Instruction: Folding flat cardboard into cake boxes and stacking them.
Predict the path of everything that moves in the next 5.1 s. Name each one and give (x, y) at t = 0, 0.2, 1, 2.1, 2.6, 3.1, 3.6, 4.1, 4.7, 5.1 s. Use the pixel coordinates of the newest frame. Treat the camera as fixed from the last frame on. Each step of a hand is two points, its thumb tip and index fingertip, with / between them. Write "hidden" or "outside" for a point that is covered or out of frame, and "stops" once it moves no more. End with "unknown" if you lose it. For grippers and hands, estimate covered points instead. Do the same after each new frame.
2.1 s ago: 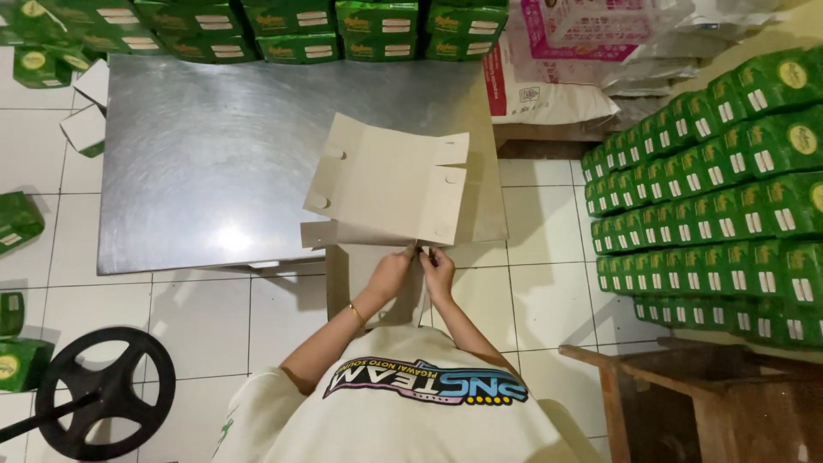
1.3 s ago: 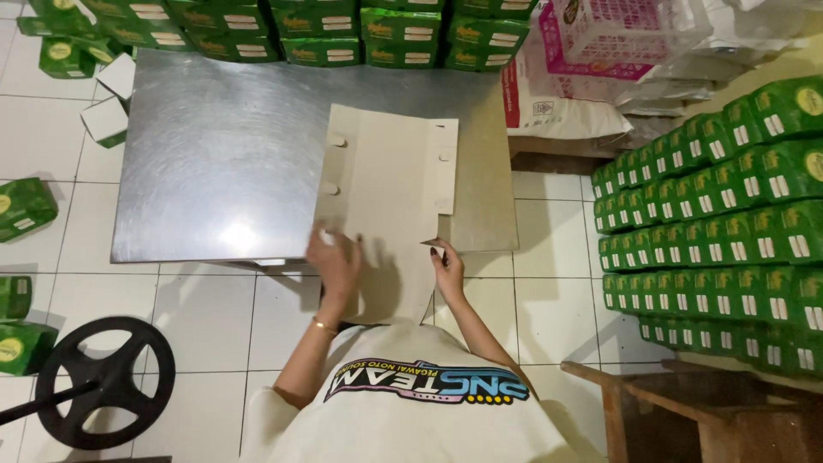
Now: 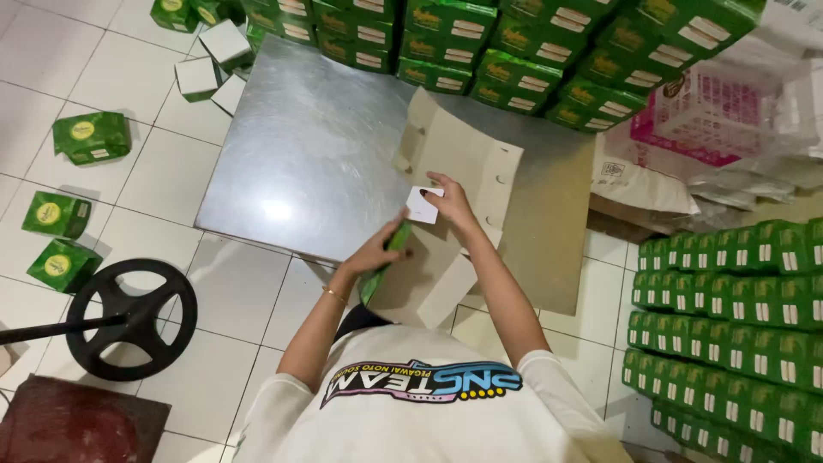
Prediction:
green cardboard cake box: (440, 216) (443, 217) (442, 227) (485, 246) (471, 202) (463, 186) (458, 189) (466, 191) (469, 199) (465, 200)
left hand: (405, 254)/(404, 208) (386, 227)/(388, 216) (413, 298)/(431, 276) (388, 270)/(391, 257) (393, 261)/(389, 266) (389, 226)/(387, 227) (387, 226)/(381, 232) (398, 239)/(396, 245) (419, 256)/(420, 261) (416, 248)/(412, 253)
right hand: (424, 194)/(425, 183) (416, 208)/(418, 205) (456, 266)/(446, 255) (539, 250)/(548, 240) (521, 185)/(540, 168) (402, 281)/(407, 239) (411, 268)/(414, 263) (433, 264)/(437, 266) (427, 264)/(429, 261) (425, 264)/(424, 247)

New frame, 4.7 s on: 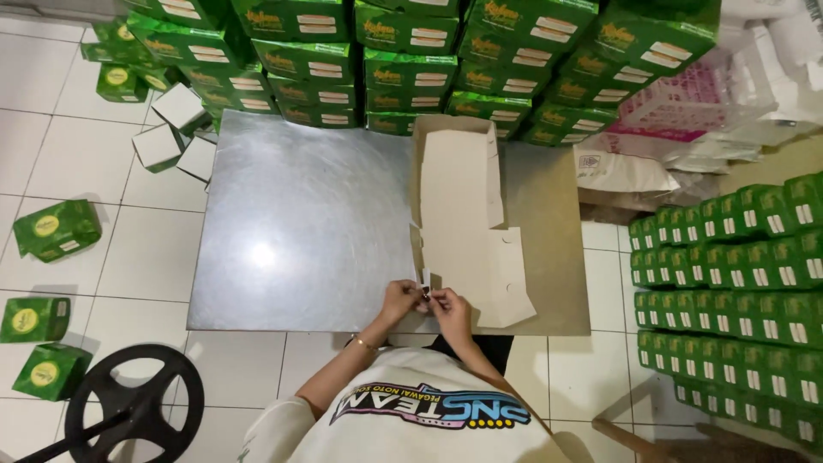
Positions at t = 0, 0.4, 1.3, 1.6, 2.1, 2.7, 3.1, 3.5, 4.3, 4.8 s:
green cardboard cake box: (459, 226) (455, 228) (425, 234) (417, 225) (416, 230) (391, 236) (386, 235) (381, 233) (375, 232) (386, 232)
left hand: (421, 291)/(423, 296) (418, 286)/(414, 291) (367, 270)/(357, 269) (424, 335)/(422, 312) (438, 310)/(429, 312) (440, 316)/(423, 327) (439, 312)/(427, 324) (434, 317)/(416, 310) (437, 253)/(401, 242) (418, 245)/(418, 238)
right hand: (431, 299)/(432, 296) (428, 298)/(424, 281) (449, 304)/(450, 286) (441, 298)/(442, 280) (454, 311)/(448, 313) (441, 316)/(439, 319) (441, 312)/(439, 312) (450, 304)/(444, 305) outside (434, 263)/(447, 235)

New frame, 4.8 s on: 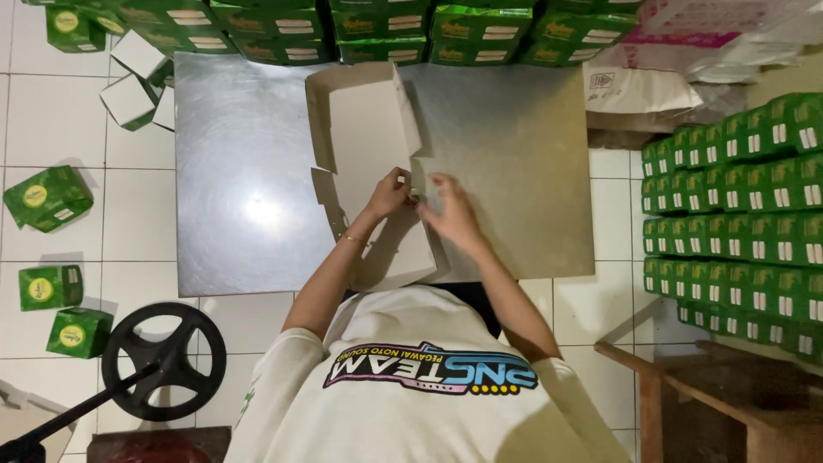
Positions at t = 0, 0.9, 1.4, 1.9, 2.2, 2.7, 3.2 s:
green cardboard cake box: (373, 175) (381, 188) (383, 211) (380, 202) (386, 203) (380, 199) (378, 221)
left hand: (408, 186)/(408, 178) (416, 196)/(415, 180) (423, 223)/(427, 209) (421, 214)/(423, 214) (422, 216)/(427, 209) (416, 213)/(424, 209) (349, 217)/(320, 205)
right hand: (421, 205)/(435, 172) (438, 202)/(436, 208) (440, 203)/(430, 203) (441, 201)/(438, 205) (438, 205)/(431, 199) (419, 228)/(426, 222) (452, 215)/(447, 197)

